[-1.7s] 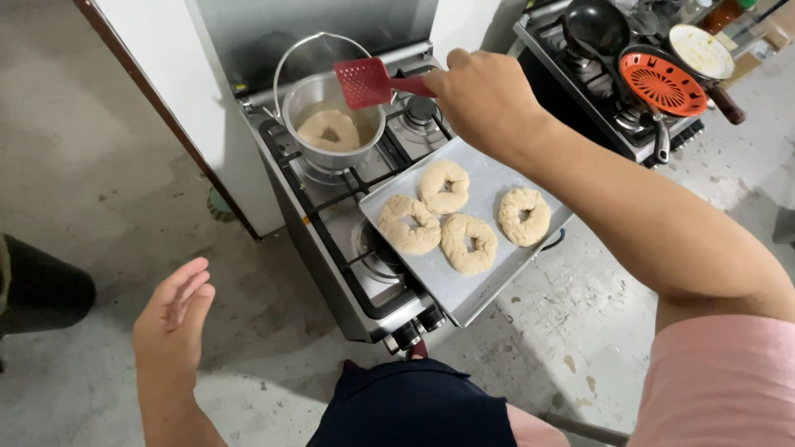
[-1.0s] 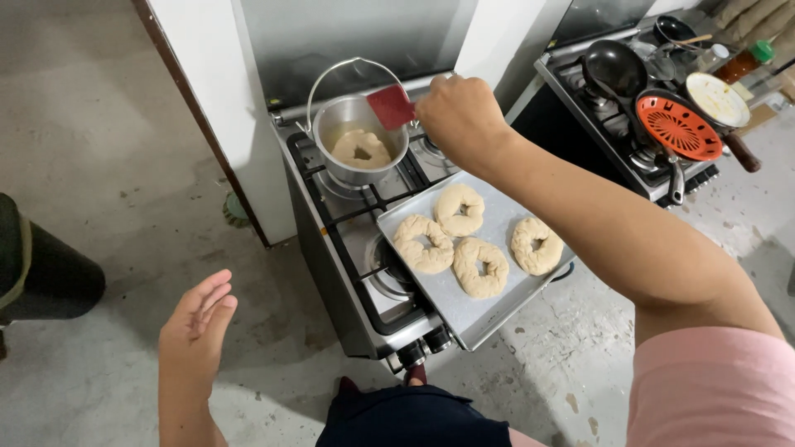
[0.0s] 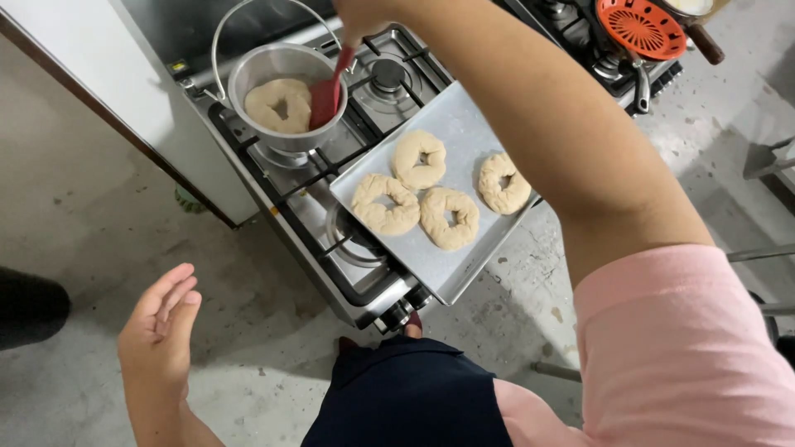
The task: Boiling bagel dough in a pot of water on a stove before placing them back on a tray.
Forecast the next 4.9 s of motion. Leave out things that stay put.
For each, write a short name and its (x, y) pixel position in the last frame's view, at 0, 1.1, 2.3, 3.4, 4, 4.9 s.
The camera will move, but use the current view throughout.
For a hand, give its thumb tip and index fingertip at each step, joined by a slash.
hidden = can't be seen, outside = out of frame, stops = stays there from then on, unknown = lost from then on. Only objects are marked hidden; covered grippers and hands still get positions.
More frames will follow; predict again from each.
red slotted spatula: (337, 75) (348, 119) (520, 143) (545, 158) (519, 168) (487, 175)
bagel dough ring: (278, 107) (276, 102) (475, 124) (460, 130) stops
left hand: (191, 295)/(182, 270) (188, 286)/(179, 262) (288, 228)/(281, 205) (390, 188)/(382, 174) (389, 177)/(393, 164) (365, 166)/(364, 148)
right hand: (351, 59)/(357, 29) (407, 137)/(403, 120) (589, 168)/(588, 152) (617, 146)/(607, 139) (583, 172)/(571, 158) (554, 193)/(548, 189)

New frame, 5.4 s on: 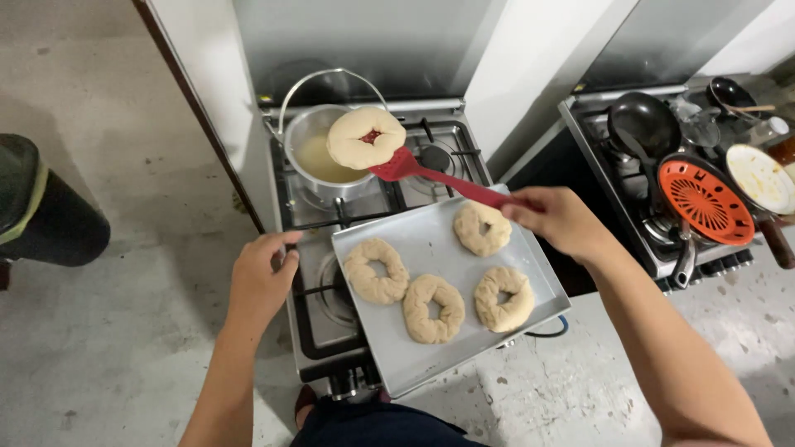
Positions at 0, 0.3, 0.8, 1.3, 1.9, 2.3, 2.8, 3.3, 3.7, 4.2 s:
red slotted spatula: (432, 175) (389, 158) (360, 137) (357, 121) (368, 164) (381, 170) (403, 169) (326, 209) (317, 230) (294, 233)
bagel dough ring: (366, 138) (334, 146) (333, 159) stops
left hand: (295, 254)/(299, 236) (212, 293)/(216, 271) (187, 299)/(195, 279) (180, 293)/(192, 271) (146, 294)/(159, 276) (187, 293)/(198, 270) (227, 318)/(233, 298) (347, 302)/(352, 288) (332, 304)/(337, 297) (320, 310)/(323, 302)
right hand: (505, 210)/(507, 206) (440, 167)/(448, 167) (383, 116)/(411, 102) (373, 84)/(382, 68) (420, 217)/(429, 193) (418, 243)/(428, 222) (450, 251)/(446, 242) (370, 298)/(356, 277) (348, 344)/(353, 295) (348, 376)/(342, 324)

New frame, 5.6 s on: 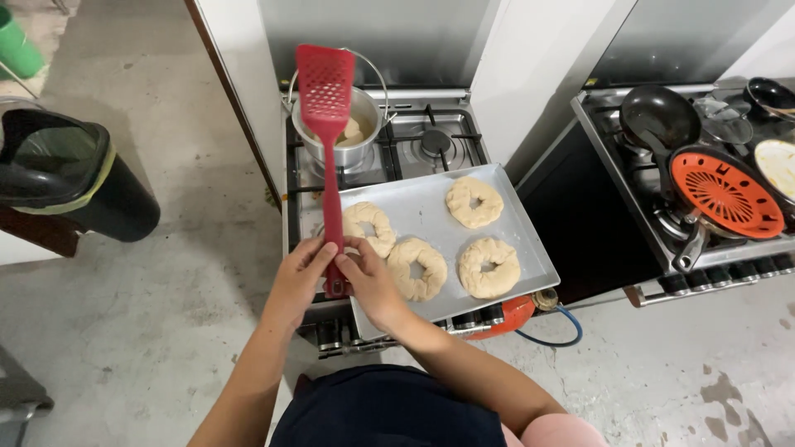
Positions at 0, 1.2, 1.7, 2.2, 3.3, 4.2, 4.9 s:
red slotted spatula: (329, 164) (363, 103) (359, 95) (368, 77) (354, 104) (384, 150) (390, 137)
bagel dough ring: (352, 130) (318, 121) (305, 107) (306, 106) (306, 106) (326, 116) (310, 87)
left hand: (332, 248)/(341, 243) (230, 220)/(245, 216) (220, 216)/(237, 212) (228, 217)/(243, 214) (229, 218)/(243, 214) (240, 208)/(254, 204) (247, 210)/(261, 206)
right hand: (343, 254)/(334, 242) (428, 93)/(423, 80) (415, 84)/(416, 76) (387, 68)/(396, 62) (371, 87)/(376, 81) (431, 161)/(442, 172) (426, 157)/(438, 156)

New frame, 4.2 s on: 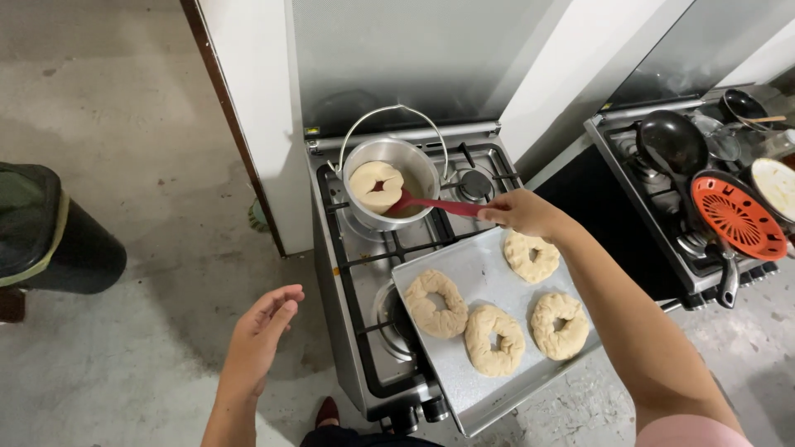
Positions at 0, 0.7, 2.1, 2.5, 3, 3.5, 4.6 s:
red slotted spatula: (425, 202) (443, 199) (422, 212) (443, 200) (447, 197) (467, 200) (474, 198)
bagel dough ring: (376, 185) (392, 182) (414, 222) stops
left hand: (289, 303)/(297, 290) (297, 303)/(305, 289) (277, 309)/(287, 295) (277, 308)/(287, 294) (274, 309)/(284, 293) (279, 308)/(289, 294) (280, 305)/(289, 293)
right hand: (482, 217)/(491, 225) (491, 225)/(497, 218) (465, 245)/(479, 241) (488, 235)/(505, 233) (492, 228)/(507, 226) (517, 251)/(528, 235) (518, 269)/(529, 252)

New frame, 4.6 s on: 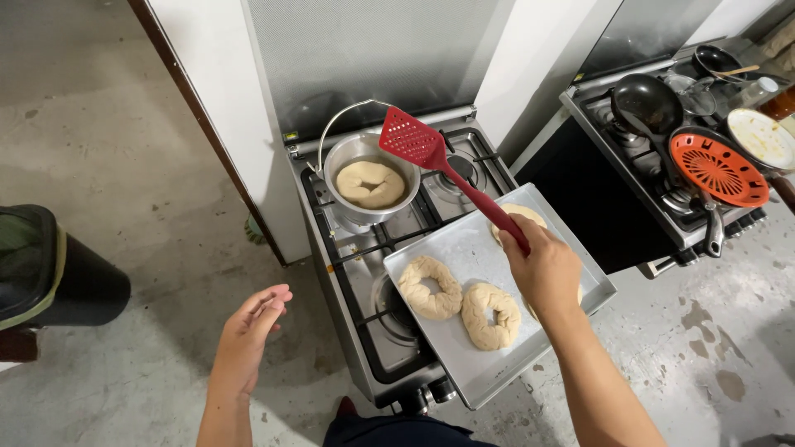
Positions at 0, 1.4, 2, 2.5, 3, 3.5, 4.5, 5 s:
red slotted spatula: (450, 171) (449, 184) (442, 173) (407, 152) (426, 171) (410, 187) (408, 141) (421, 194)
bagel dough ring: (370, 185) (370, 185) (370, 185) (370, 185) (338, 177) (350, 173) (349, 181) (359, 181)
left hand: (276, 299)/(285, 288) (276, 299)/(285, 288) (277, 299)/(286, 287) (272, 303)/(282, 290) (257, 311)/(266, 298) (269, 302)/(278, 288) (264, 306)/(272, 293) (262, 303)/(271, 291)
right hand: (500, 234)/(509, 216) (497, 239)/(507, 223) (488, 218)/(491, 194) (431, 143)/(436, 143) (477, 148)/(477, 142) (466, 187)/(462, 183) (422, 137)/(441, 108) (477, 198)/(477, 191)

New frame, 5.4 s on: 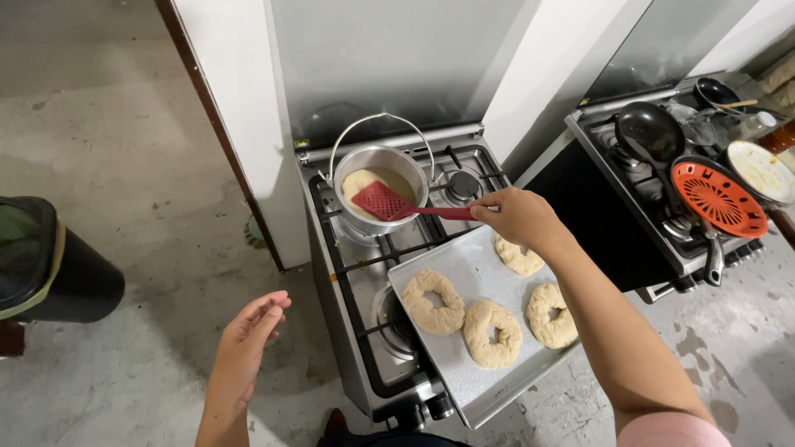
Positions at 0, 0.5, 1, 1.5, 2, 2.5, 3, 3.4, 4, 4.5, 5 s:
red slotted spatula: (422, 210) (421, 200) (420, 204) (430, 163) (421, 184) (413, 173) (404, 165) (409, 161) (422, 181) (423, 167) (432, 171)
bagel dough ring: (365, 192) (374, 200) (377, 200) (379, 200) (375, 199) (378, 200) stops
right hand: (473, 212)/(474, 209) (474, 205)/(472, 203) (467, 205)/(466, 203) (491, 157)/(485, 142) (481, 165)/(465, 166) (480, 159)/(460, 160) (467, 159)/(452, 156) (469, 155)/(460, 151) (480, 175)/(477, 159) (480, 169)/(476, 154) (480, 186)/(475, 172)

